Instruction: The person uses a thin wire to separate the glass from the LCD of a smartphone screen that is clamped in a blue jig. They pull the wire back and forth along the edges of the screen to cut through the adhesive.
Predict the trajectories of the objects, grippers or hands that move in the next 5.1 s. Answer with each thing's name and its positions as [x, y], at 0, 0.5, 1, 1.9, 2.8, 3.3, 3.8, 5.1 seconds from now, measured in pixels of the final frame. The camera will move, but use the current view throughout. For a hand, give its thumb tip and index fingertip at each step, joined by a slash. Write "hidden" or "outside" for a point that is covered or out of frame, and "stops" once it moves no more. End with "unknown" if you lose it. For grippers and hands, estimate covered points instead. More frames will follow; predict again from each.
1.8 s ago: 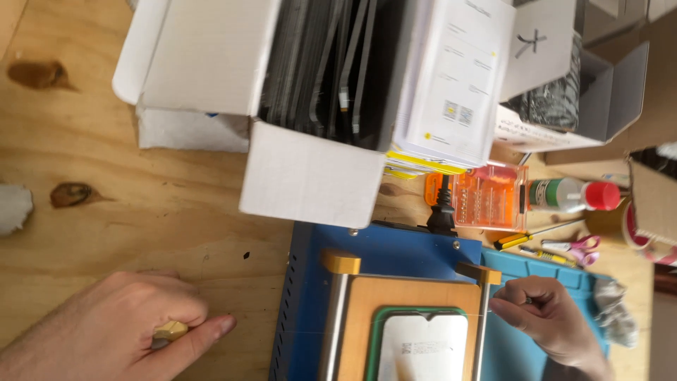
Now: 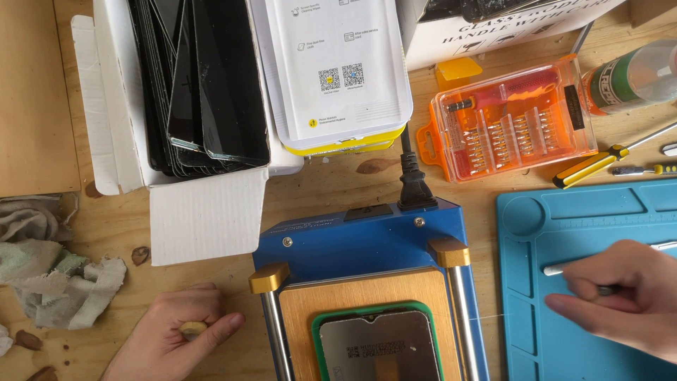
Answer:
thin cutting wire: [476, 317] [587, 342] [503, 342] hidden hidden [503, 312] [395, 315] hidden
small yellow and white wire spool: [193, 329] [193, 329] [194, 328] [194, 328] [206, 332] [215, 359] [239, 366] hidden
left hand: [238, 317]/[200, 340] [239, 316]/[201, 340] [239, 316]/[202, 339] [242, 313]/[208, 339] [247, 315]/[214, 344] [255, 347]/[211, 378] [267, 355]/outside [258, 354]/[215, 370]

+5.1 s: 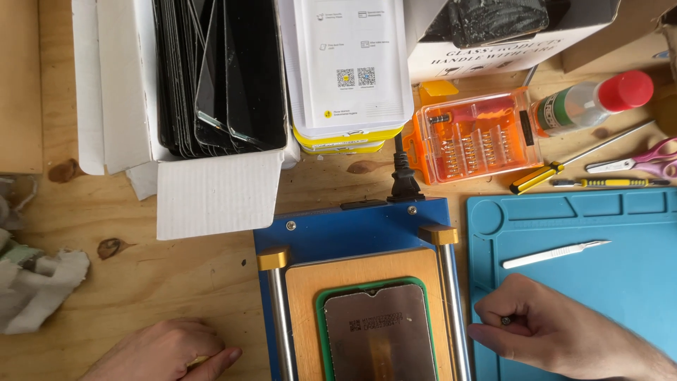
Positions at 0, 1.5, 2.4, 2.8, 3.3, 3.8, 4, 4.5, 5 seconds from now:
small yellow and white wire spool: hidden [175, 340] [179, 342] [189, 347] [191, 364] outside outside outside hidden
left hand: [237, 355]/[188, 374] [218, 326]/[184, 359] [223, 325]/[185, 355] [234, 329]/[193, 355] [247, 329]/[218, 354] [230, 361]/[228, 370] [225, 353]/[227, 363] outside outside
right hand: [466, 331]/[533, 326] [472, 322]/[534, 324] [477, 327]/[536, 329] [483, 329]/[539, 331] [489, 320]/[541, 330] [486, 321]/[544, 336] [487, 318]/[542, 337] [496, 322]/[549, 338] [542, 307]/[564, 339]

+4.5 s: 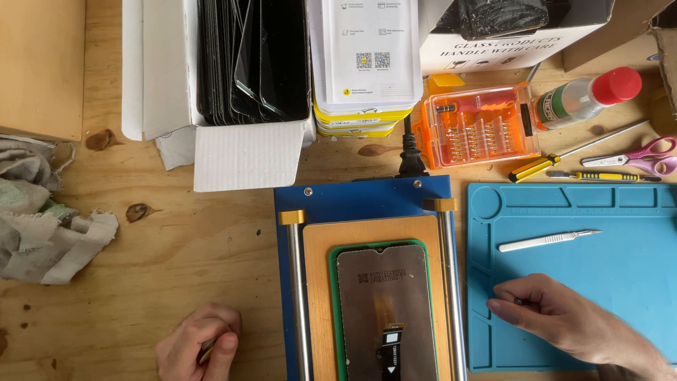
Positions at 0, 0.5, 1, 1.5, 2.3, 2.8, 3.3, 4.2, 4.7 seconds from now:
thin cutting wire: hidden [481, 276] [478, 268] [471, 256] [472, 248] [468, 247] [465, 246] [461, 246] [445, 271]
left hand: [231, 331]/[231, 340] [242, 352]/[249, 353] [238, 357]/[251, 315] [245, 353]/[235, 368] [253, 363]/[237, 378] [246, 369]/outside [240, 379]/outside outside outside
right hand: [489, 303]/[537, 319] [532, 291]/[551, 322] [551, 298]/[530, 296] [522, 293]/[518, 306] [514, 282]/[514, 295] [502, 277]/[504, 292] [488, 272]/[492, 286] [477, 274]/[468, 272] [467, 290]/[469, 290]

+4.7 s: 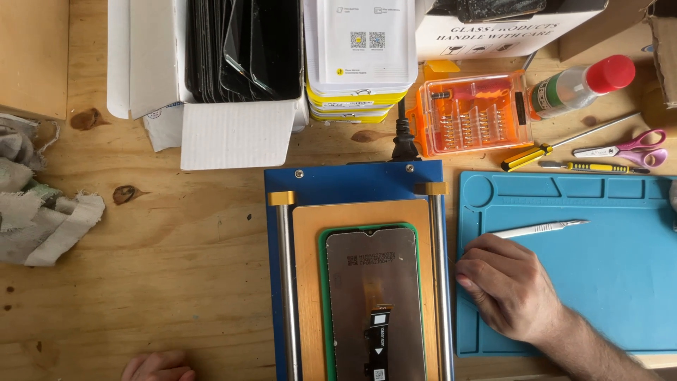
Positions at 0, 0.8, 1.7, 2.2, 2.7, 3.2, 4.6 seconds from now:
thin cutting wire: [439, 259] [445, 267] [462, 276] [468, 277] [476, 280] [482, 280] [343, 292]
left hand: [191, 371]/[192, 374] [188, 369]/[192, 374] [176, 369]/[197, 353] [194, 354]/[209, 356] [204, 335]/[214, 330] [221, 334]/[217, 337] [215, 363]/[203, 380]
right hand: [460, 276]/[462, 277] [474, 288]/[477, 292] [500, 297]/[508, 301] [506, 303]/[512, 304] [520, 309]/[527, 310] [534, 320]/[540, 316] [510, 278]/[510, 281]

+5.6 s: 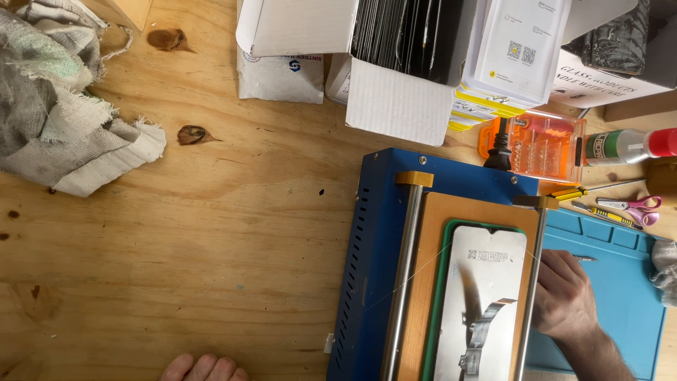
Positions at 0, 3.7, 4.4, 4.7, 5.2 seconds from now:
thin cutting wire: [394, 291] [485, 290] [516, 298] [517, 300] [522, 307]
left hand: [186, 360]/outside [186, 345]/[199, 355] [301, 320]/[282, 332] [315, 307]/[295, 322] [324, 292]/[306, 303]
right hand: [510, 277]/[524, 282] [542, 308]/[541, 319] [540, 327]/[540, 334] [539, 335]/[540, 340] [542, 341]/[545, 350]

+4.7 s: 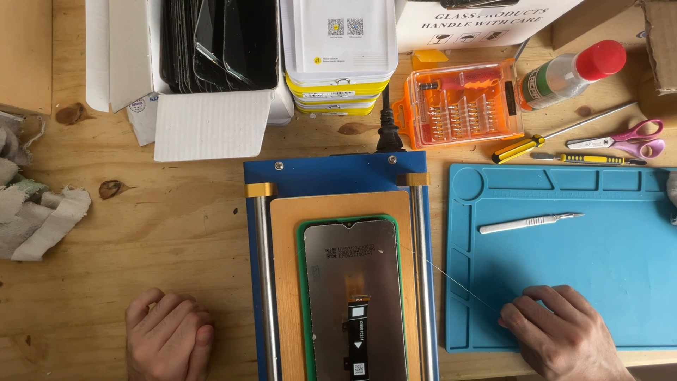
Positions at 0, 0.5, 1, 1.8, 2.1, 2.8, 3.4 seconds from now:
thin cutting wire: [453, 280] [460, 287] [469, 290] [486, 295] [480, 290] [470, 274] [457, 265]
small yellow and white wire spool: hidden hidden hidden hidden [204, 326] [193, 348] [178, 365]
left hand: [201, 324]/[204, 337] [211, 309]/[213, 319] [215, 302]/[216, 312] [208, 313]/[218, 315] [194, 320]/[222, 324] [204, 313]/[206, 356] [187, 329]/[195, 376]
right hand: [512, 311]/[514, 318] [518, 317]/[524, 327] [544, 324]/[537, 341] [584, 350]/[555, 361] [560, 333]/[569, 365] [547, 309]/[531, 325] [515, 296]/[512, 309]

